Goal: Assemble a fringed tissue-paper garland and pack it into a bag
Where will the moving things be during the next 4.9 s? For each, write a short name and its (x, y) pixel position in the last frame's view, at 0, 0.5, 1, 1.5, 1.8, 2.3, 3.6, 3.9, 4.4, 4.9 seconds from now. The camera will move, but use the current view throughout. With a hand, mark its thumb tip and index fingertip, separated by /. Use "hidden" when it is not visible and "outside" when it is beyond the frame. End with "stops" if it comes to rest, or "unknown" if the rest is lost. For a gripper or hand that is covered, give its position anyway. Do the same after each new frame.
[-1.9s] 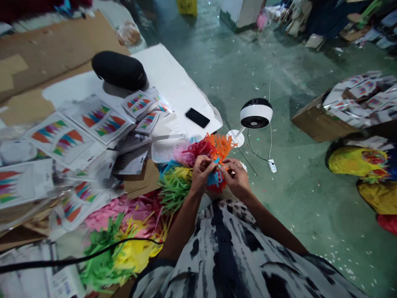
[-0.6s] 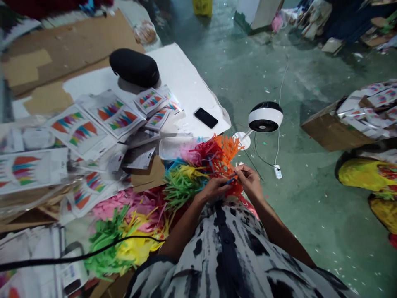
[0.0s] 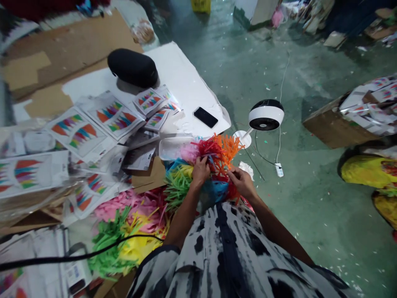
multicolored tissue tassel garland: (223, 190) (225, 188) (229, 185) (229, 186) (229, 184) (230, 185) (229, 195) (227, 196) (221, 193) (220, 190)
red tissue tassel: (209, 151) (212, 157) (196, 166) (185, 164) (185, 165) (193, 153) (196, 152) stops
left hand: (207, 164)/(208, 157) (205, 159)/(210, 154) (191, 158)/(190, 160) (177, 154)/(176, 156) (179, 154)/(178, 155) (192, 152)/(193, 148) (234, 178)/(232, 182) (232, 177)/(229, 181) (219, 170)/(219, 172) (223, 175)/(218, 171)
right hand: (228, 172)/(229, 177) (231, 167)/(230, 171) (240, 163)/(238, 166) (243, 162)/(241, 166) (244, 162)/(242, 166) (245, 162)/(243, 165) (235, 166)/(234, 167) (231, 168)/(229, 169) (228, 170)/(230, 173) (224, 171)/(224, 174)

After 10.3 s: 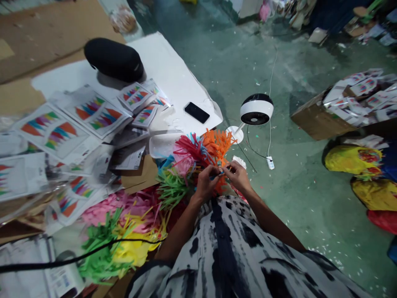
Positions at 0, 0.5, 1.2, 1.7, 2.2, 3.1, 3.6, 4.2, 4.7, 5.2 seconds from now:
multicolored tissue tassel garland: (220, 183) (223, 182) (216, 185) (216, 185) (216, 185) (217, 181) (216, 185) (214, 188) (217, 187) (222, 178)
left hand: (223, 175)/(218, 175) (221, 185)/(219, 187) (217, 170)/(216, 170) (220, 172)/(220, 171) (217, 173)/(216, 172) (219, 168)/(216, 167) (221, 171)/(219, 170) (222, 179)/(220, 174) (223, 179)/(221, 177) (222, 183)/(223, 176)
right hand: (222, 167)/(224, 170) (227, 164)/(228, 169) (224, 161)/(224, 166) (220, 166)/(223, 172) (218, 171)/(219, 174) (222, 170)/(222, 157) (221, 172)/(220, 158) (219, 177)/(216, 162) (220, 175)/(219, 171) (225, 170)/(226, 172)

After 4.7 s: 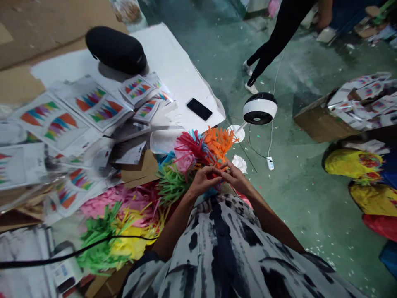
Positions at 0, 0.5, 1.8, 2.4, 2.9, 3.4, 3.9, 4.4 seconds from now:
multicolored tissue tassel garland: (216, 185) (222, 177) (212, 180) (213, 181) (213, 182) (212, 181) (214, 176) (213, 181)
light blue tissue tassel: (201, 143) (201, 143) (203, 148) (204, 147) (212, 144) stops
left hand: (223, 178)/(221, 176) (222, 182)/(223, 175) (204, 153)/(203, 151) (205, 150)/(204, 153) (217, 150)/(216, 150) (195, 171)/(201, 161) (197, 165)/(200, 164) (194, 159)/(195, 160)
right hand: (220, 174)/(220, 170) (226, 169)/(227, 171) (222, 171)/(224, 173) (221, 173)/(223, 176) (221, 178)/(223, 180) (221, 175)/(224, 177) (221, 169)/(223, 170) (220, 175)/(222, 177)

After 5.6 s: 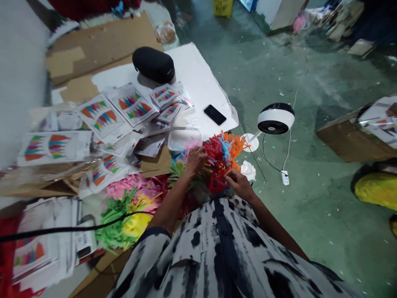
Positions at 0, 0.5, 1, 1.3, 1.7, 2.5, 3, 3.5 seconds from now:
multicolored tissue tassel garland: (218, 182) (217, 180) (219, 183) (218, 183) (216, 182) (223, 178) stops
pink tissue tassel: (192, 151) (201, 155) (215, 169) (217, 169) (216, 169) (224, 169) stops
left hand: (207, 159)/(207, 160) (202, 145)/(199, 146) (221, 154)/(220, 152) (220, 156)/(221, 155) (219, 156)/(221, 154) (226, 158)/(222, 160) (228, 165)/(227, 164) (231, 163)/(230, 163)
right hand: (225, 177)/(226, 179) (225, 171)/(226, 173) (224, 167)/(225, 168) (226, 166)/(227, 169) (225, 167)/(226, 169) (228, 163)/(228, 165) stops

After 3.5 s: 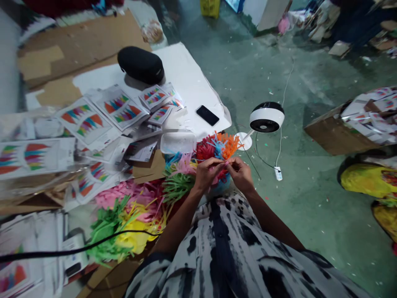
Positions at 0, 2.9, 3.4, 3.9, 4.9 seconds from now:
multicolored tissue tassel garland: (221, 180) (213, 189) (212, 191) (218, 187) (214, 184)
pink tissue tassel: (220, 172) (212, 185) (209, 188) (213, 186) (208, 182)
right hand: (225, 163)/(225, 164) (216, 174)/(222, 169) (223, 168)/(228, 167) (226, 161)/(231, 162) (220, 162)/(225, 165)

